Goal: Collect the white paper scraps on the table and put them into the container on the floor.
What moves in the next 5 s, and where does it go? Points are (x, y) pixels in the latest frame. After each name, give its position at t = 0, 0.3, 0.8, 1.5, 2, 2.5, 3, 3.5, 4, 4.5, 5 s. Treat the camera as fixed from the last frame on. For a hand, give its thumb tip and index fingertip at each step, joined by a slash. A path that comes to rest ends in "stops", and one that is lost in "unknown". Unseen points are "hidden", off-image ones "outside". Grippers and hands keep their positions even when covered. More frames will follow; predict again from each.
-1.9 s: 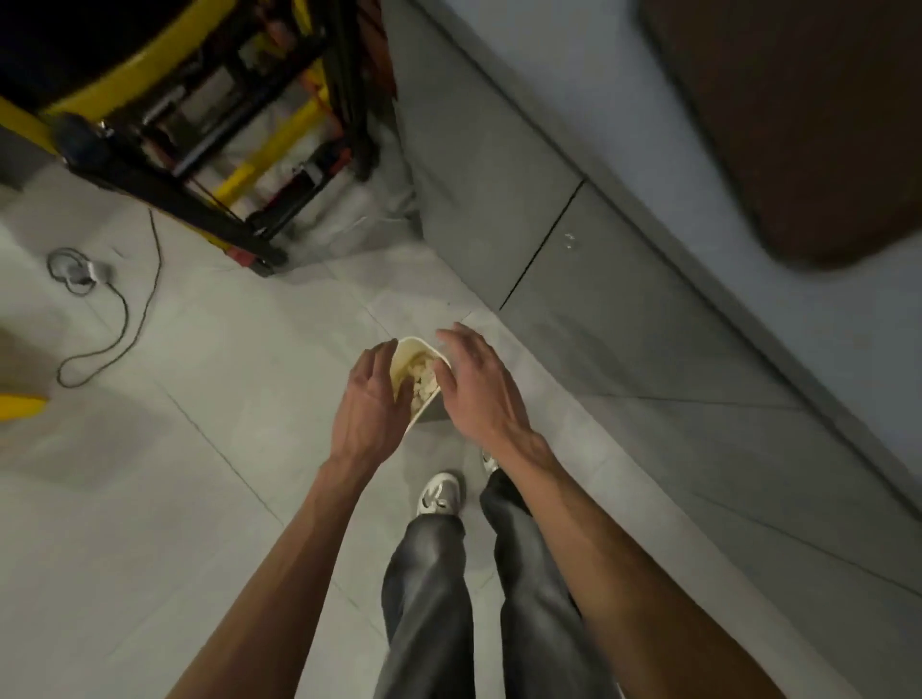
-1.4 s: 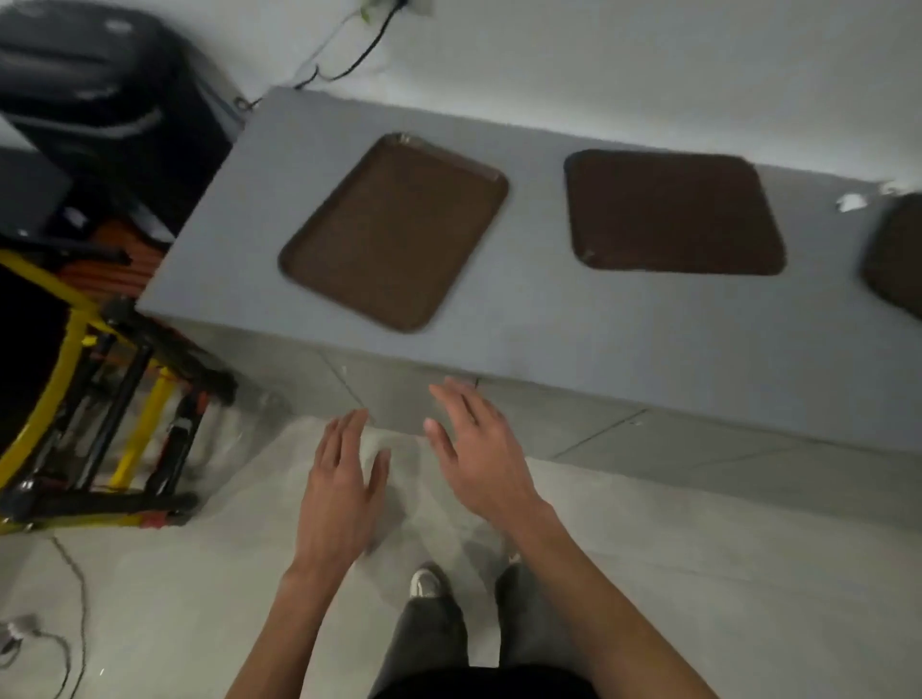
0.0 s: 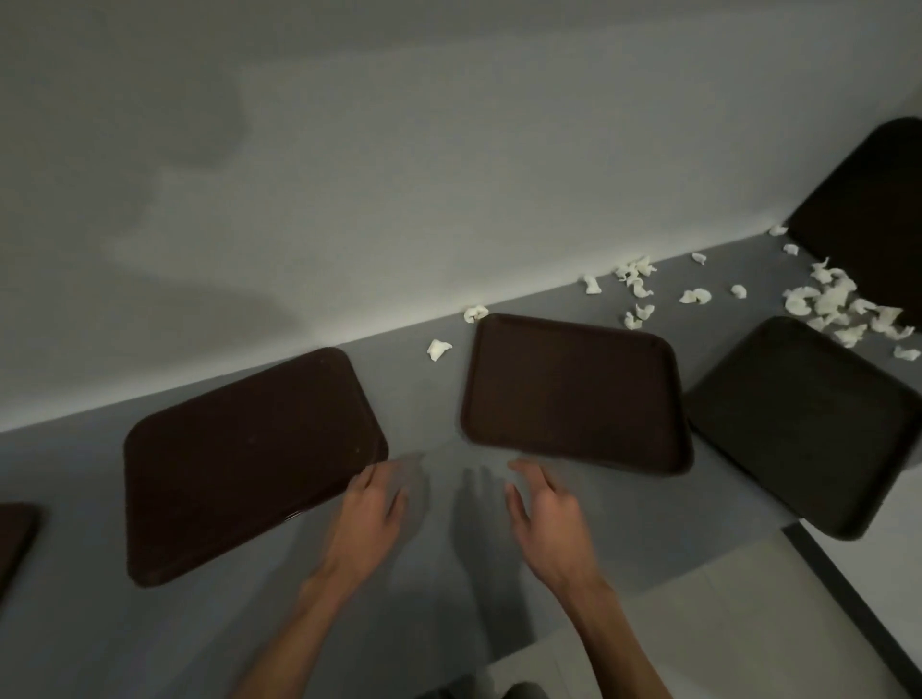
white paper scrap: (438, 349) (438, 349) (441, 342) (419, 366) (282, 509) outside outside outside outside hidden hidden
white paper scrap: (475, 313) (475, 313) (468, 308) (445, 335) (348, 445) outside outside outside outside hidden hidden
left hand: (400, 495)/(400, 468) (434, 402)/(432, 382) (440, 361)/(448, 342) (423, 369)/(421, 355) (294, 518)/(286, 503) outside outside outside outside outside outside
right hand: (509, 489)/(511, 469) (513, 395)/(510, 379) (474, 303)/(469, 296) (459, 330)/(444, 329) (339, 463)/(323, 446) outside outside outside outside outside outside

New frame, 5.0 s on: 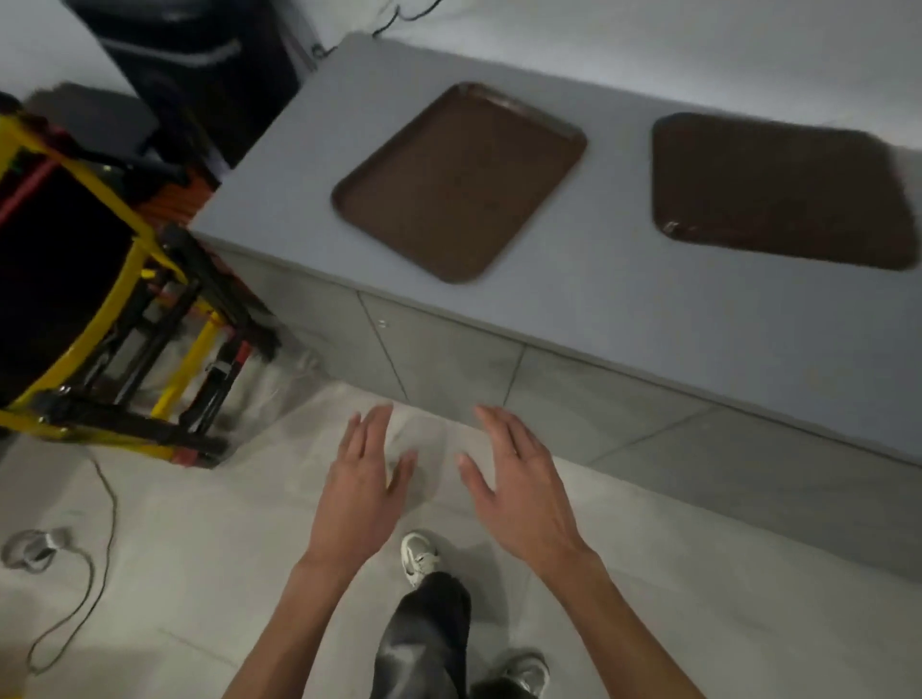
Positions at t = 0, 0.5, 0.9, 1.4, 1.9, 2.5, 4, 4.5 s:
left hand: (411, 453)/(387, 408) outside/(912, 474) outside outside outside outside outside outside
right hand: (466, 451)/(482, 401) outside outside unknown

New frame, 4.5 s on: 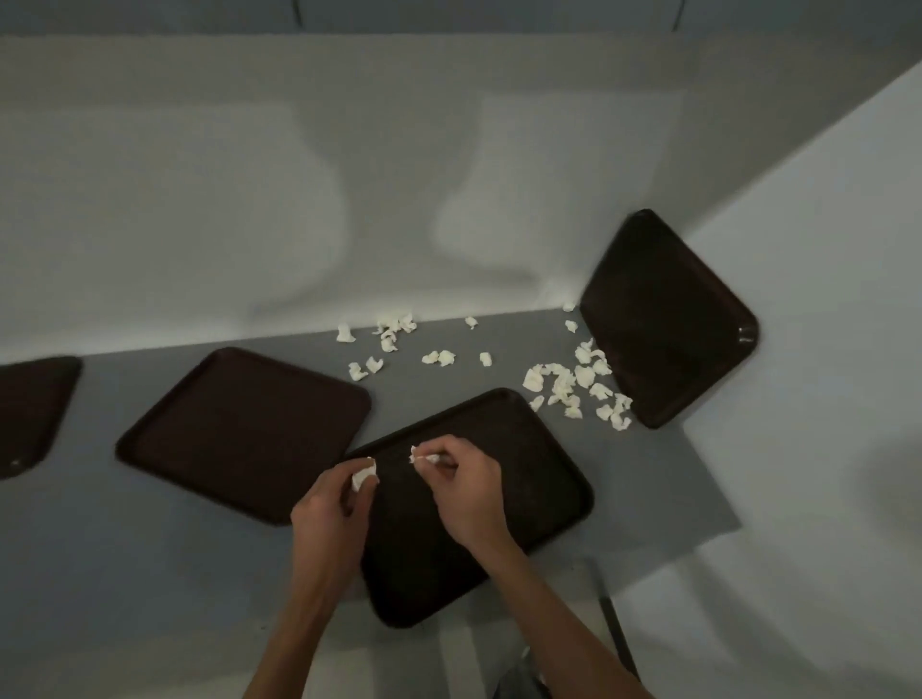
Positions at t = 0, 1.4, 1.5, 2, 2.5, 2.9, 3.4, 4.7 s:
white paper scrap: (363, 476) outside outside outside outside hidden hidden hidden
white paper scrap: (424, 457) outside outside outside outside hidden hidden hidden
left hand: (373, 483)/(374, 466) outside outside outside outside outside outside (155, 486)/(173, 459)
right hand: (420, 464)/(418, 455) outside outside outside outside outside outside (252, 568)/(283, 542)

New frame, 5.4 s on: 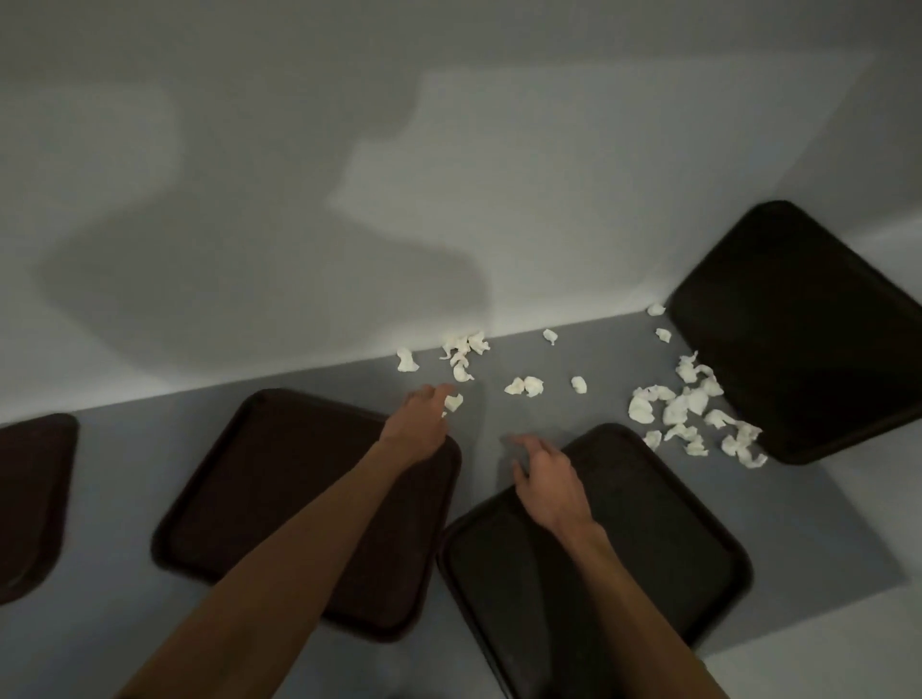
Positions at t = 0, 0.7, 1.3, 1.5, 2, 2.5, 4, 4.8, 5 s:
twisted white paper scrap: (451, 404) (453, 410) (352, 449) (219, 545) outside outside outside hidden hidden
white paper scrap: (524, 386) (519, 386) (450, 416) (335, 499) outside outside outside hidden hidden
left hand: (437, 424)/(450, 395) (448, 406)/(447, 407) (344, 461)/(349, 445) (200, 580)/(201, 559) outside outside outside outside outside
right hand: (516, 463)/(511, 437) (529, 394)/(523, 374) (454, 425)/(449, 422) (327, 525)/(322, 516) outside outside outside outside outside

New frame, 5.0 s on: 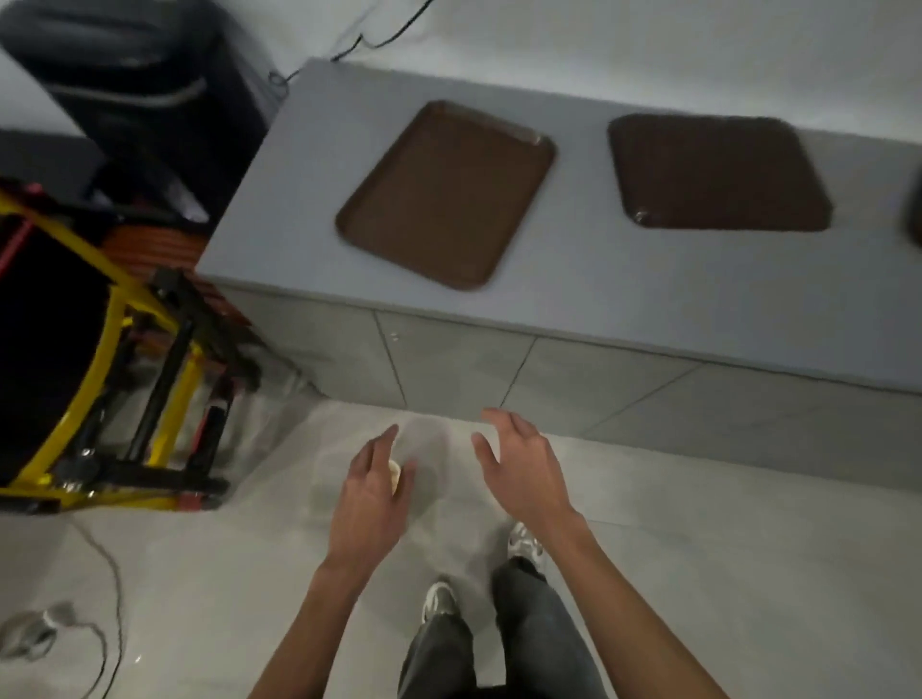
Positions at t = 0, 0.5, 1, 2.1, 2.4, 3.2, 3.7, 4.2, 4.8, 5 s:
white paper scrap: outside outside outside outside outside outside outside outside (818, 483) (671, 522)
white paper scrap: outside outside outside outside outside outside outside outside (818, 400) (675, 427)
left hand: (411, 464)/(395, 430) (699, 415)/(678, 373) outside outside outside outside outside outside (842, 481)/(834, 482) (687, 514)/(679, 519)
right hand: (479, 434)/(486, 413) (876, 454)/(871, 435) outside outside outside outside outside outside (860, 415)/(853, 408) (702, 438)/(693, 434)

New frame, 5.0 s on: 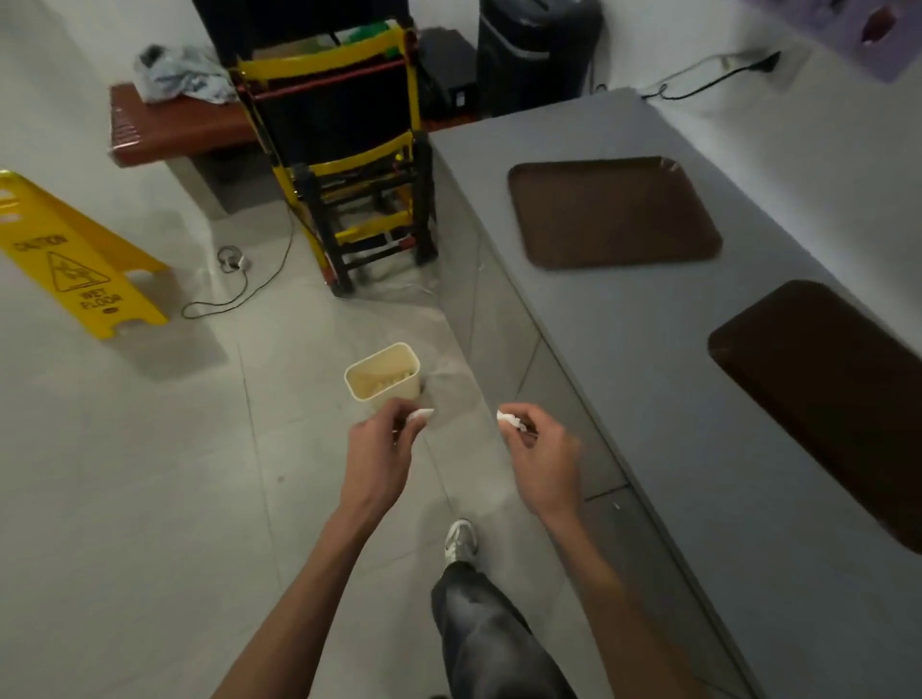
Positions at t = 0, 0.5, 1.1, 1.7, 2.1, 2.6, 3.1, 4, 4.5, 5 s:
white paper scrap: (419, 415) (348, 343) (356, 360) hidden hidden hidden hidden hidden hidden hidden
white paper scrap: (510, 419) (414, 340) (393, 354) hidden hidden hidden hidden hidden hidden hidden
left hand: (427, 413)/(424, 418) (354, 336)/(351, 342) (358, 361)/(355, 361) (370, 332)/(367, 323) (402, 316)/(401, 294) (590, 426)/(606, 385) outside outside unknown
right hand: (505, 424)/(502, 415) (408, 337)/(410, 335) (390, 351)/(388, 348) (398, 320)/(403, 314) (438, 311)/(455, 297) (683, 537)/(738, 525) outside unknown

